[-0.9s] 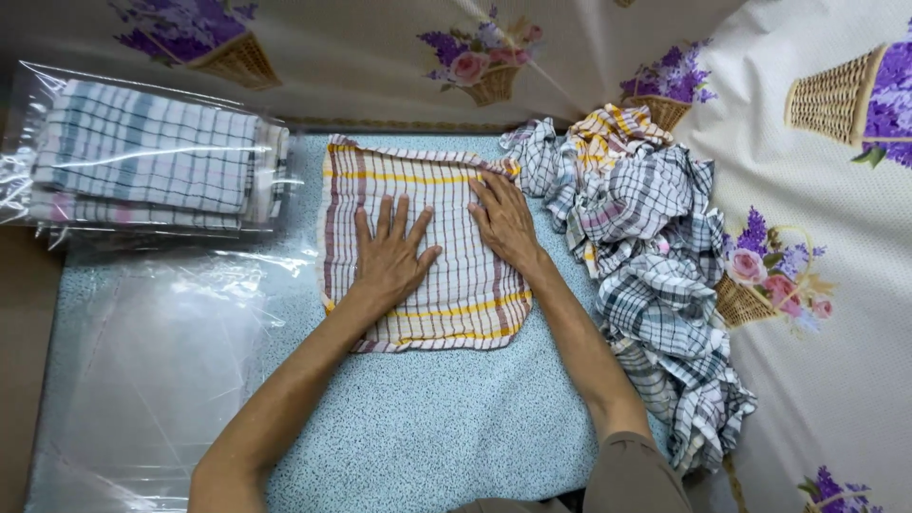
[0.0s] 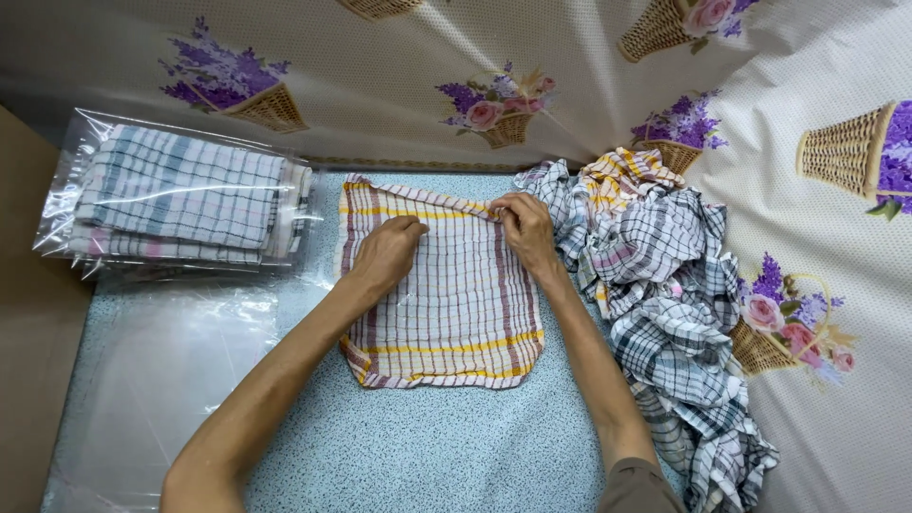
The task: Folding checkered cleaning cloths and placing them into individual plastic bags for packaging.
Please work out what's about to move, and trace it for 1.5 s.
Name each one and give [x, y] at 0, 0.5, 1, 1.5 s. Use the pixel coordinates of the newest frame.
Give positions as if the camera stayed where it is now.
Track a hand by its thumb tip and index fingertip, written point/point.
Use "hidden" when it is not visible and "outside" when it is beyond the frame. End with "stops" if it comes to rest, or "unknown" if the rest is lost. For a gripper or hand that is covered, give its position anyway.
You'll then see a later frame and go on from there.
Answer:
left hand: [412, 238]/[424, 232] [414, 195]/[418, 194] [403, 195]/[415, 178] [399, 182]/[392, 187]
right hand: [506, 211]/[491, 208] [487, 221]/[491, 204] [506, 205]/[501, 204] [503, 206]/[503, 199]

